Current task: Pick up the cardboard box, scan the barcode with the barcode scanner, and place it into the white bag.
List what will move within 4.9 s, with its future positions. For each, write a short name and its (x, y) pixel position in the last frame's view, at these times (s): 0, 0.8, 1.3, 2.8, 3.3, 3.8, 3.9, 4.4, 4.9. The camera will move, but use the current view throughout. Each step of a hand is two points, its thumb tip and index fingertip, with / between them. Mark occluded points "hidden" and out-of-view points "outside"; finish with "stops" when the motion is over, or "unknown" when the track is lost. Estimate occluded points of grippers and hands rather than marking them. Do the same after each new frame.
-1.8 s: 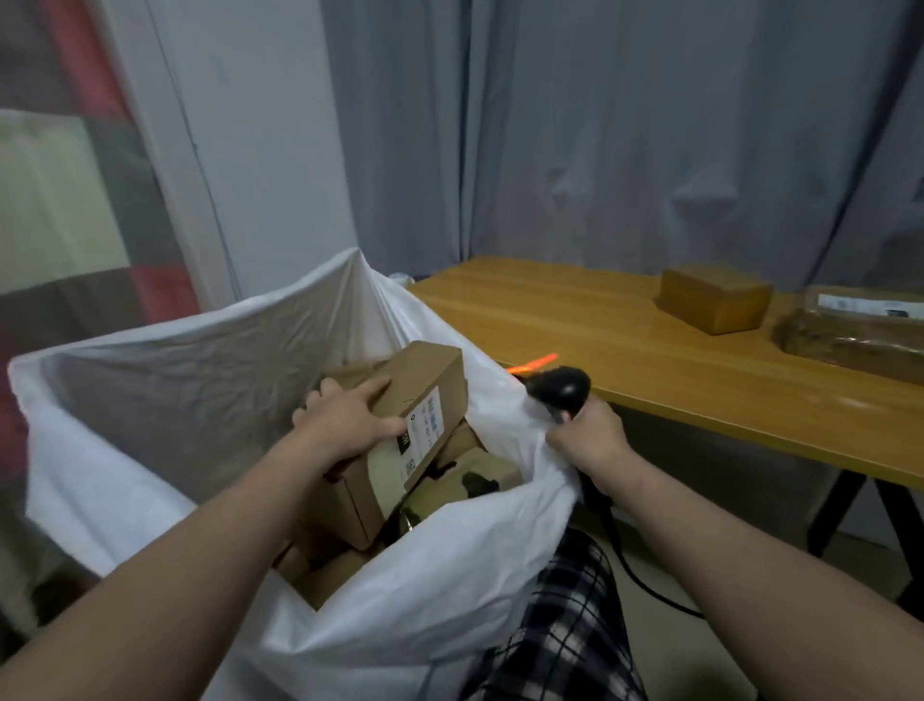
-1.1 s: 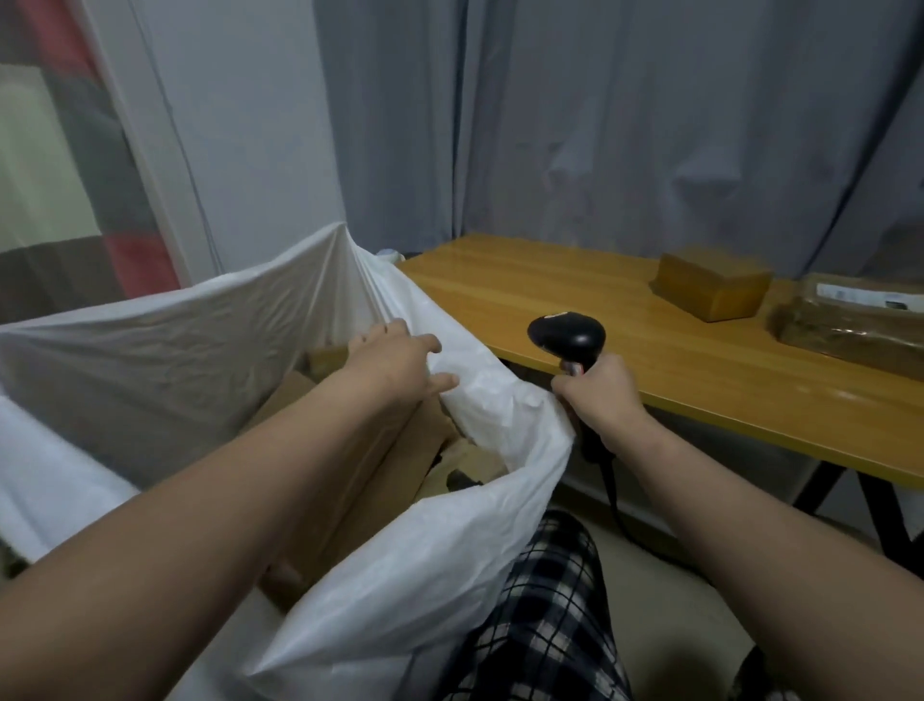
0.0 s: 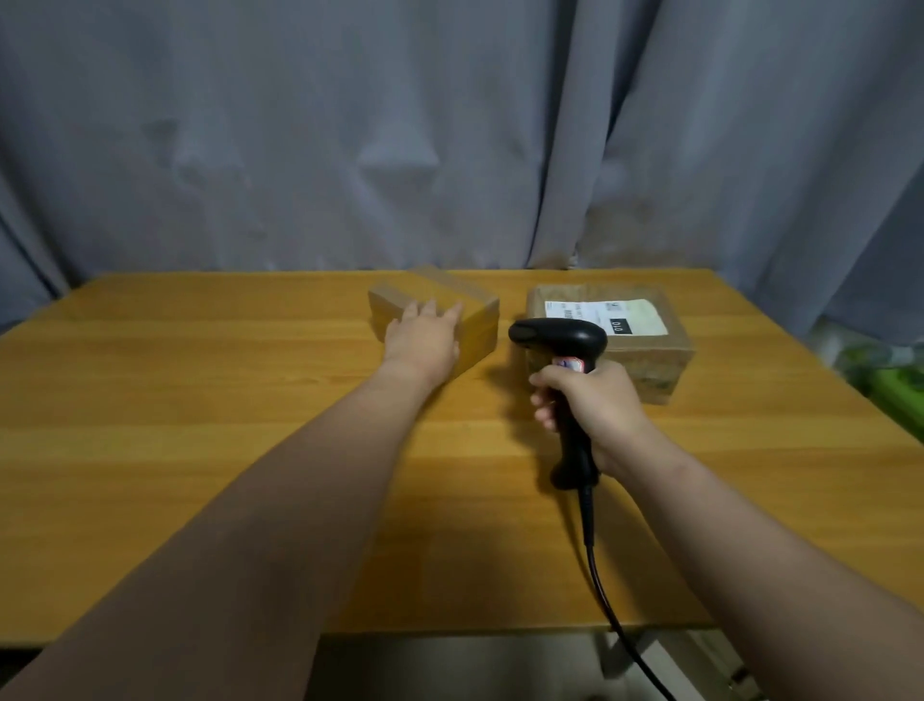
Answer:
black handheld barcode scanner: (569, 370) (573, 505) (577, 556) (580, 631) (593, 684) (590, 694) (590, 695) outside outside
small cardboard box with yellow tape: (436, 318) (413, 535) (439, 581) (420, 557) (437, 594) (433, 590) (433, 590) (434, 564) (454, 591)
left hand: (457, 339)/(455, 296) (456, 503)/(394, 472) (404, 454)/(368, 410) (413, 495)/(321, 414) (477, 556)/(332, 406) (475, 549)/(328, 406) (473, 549)/(329, 407) (454, 528)/(322, 424) (463, 553)/(338, 447)
right hand: (533, 381)/(534, 386) (527, 502)/(537, 499) (528, 564)/(539, 551) (515, 632)/(553, 688) (522, 669)/outside (522, 683)/outside (518, 688)/outside outside outside

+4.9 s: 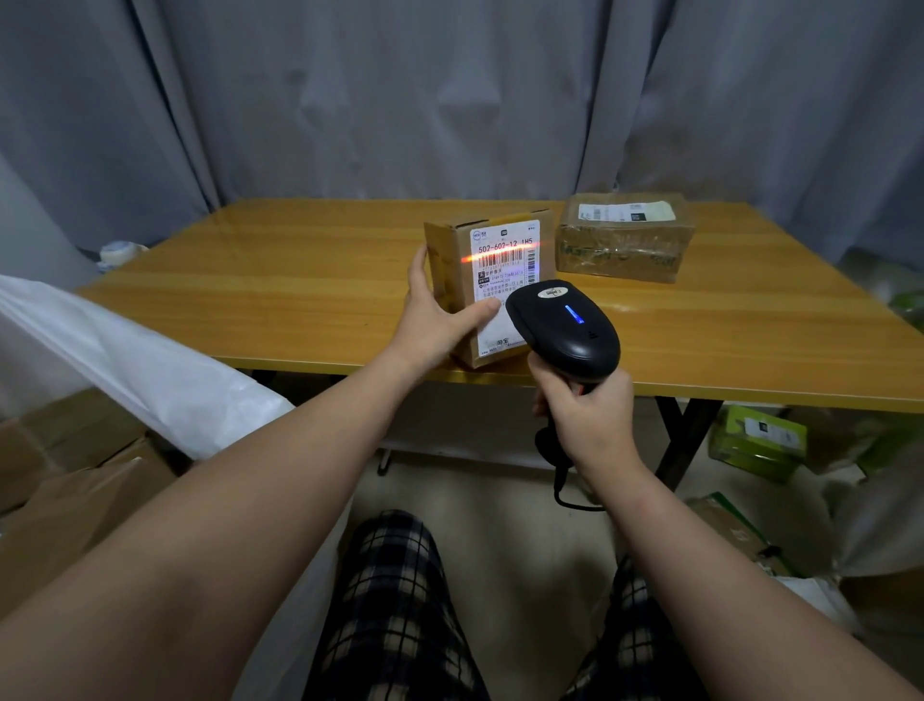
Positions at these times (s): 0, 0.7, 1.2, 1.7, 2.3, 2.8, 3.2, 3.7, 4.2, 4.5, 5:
black handheld barcode scanner: (567, 354) (262, 402) (285, 343) (330, 368) (630, 279) (706, 209) (683, 200) (615, 271) (602, 315) (601, 323) (604, 335)
small cardboard box with yellow tape: (489, 286) (35, 425) (101, 455) (190, 516) hidden hidden hidden hidden hidden (134, 475) (134, 475)
brown cardboard box wrapped in clear tape: (625, 236) (625, 236) (625, 236) (625, 236) (625, 236) (623, 233) (591, 243) (492, 257) (491, 267) (503, 275) (501, 274)
left hand: (497, 302)/(423, 245) (40, 420)/outside (107, 411)/(20, 305) (250, 475)/(196, 415) (541, 285)/(512, 257) (588, 229)/(555, 219) (553, 210)/(531, 229) (459, 224)/(425, 198) (473, 258)/(420, 187) (485, 303)/(438, 264) (484, 299)/(442, 264)
right hand: (527, 358)/(533, 359) (225, 439)/(255, 431) (284, 386)/(283, 373) (325, 407)/(329, 402) (592, 268)/(597, 282) (685, 190)/(680, 211) (660, 181)/(652, 208) (576, 266)/(582, 290) (567, 320)/(575, 349) (568, 327)/(573, 351) (574, 341)/(583, 372)

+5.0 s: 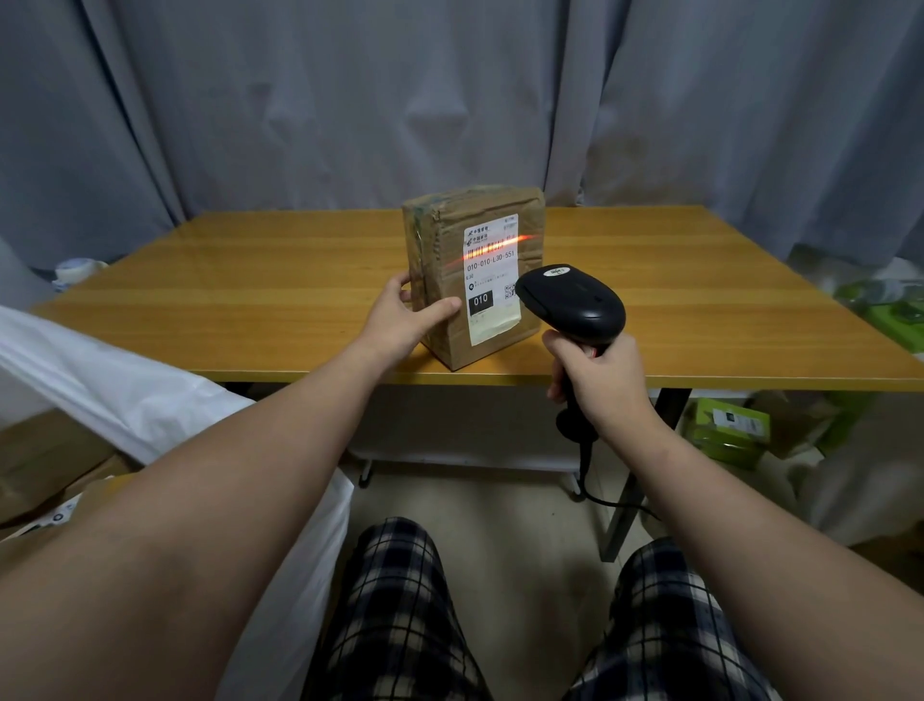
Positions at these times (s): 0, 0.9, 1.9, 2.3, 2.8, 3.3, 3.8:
black handheld barcode scanner: (576, 328) (573, 337) (242, 398) (292, 406) (343, 328) (598, 269) (631, 271)
brown cardboard box wrapped in clear tape: (475, 275) (468, 275) outside outside outside hidden hidden
left hand: (460, 299)/(417, 267) (460, 299)/(415, 274) (19, 541)/outside (38, 464)/(63, 452) (142, 355)/(140, 315) (461, 263)/(452, 234) (538, 261)/(532, 244)
right hand: (548, 336)/(558, 364) (542, 344)/(547, 367) (194, 422)/(206, 410) (278, 457)/(288, 432) (315, 355)/(329, 344) (565, 279)/(585, 270) (606, 256)/(652, 248)

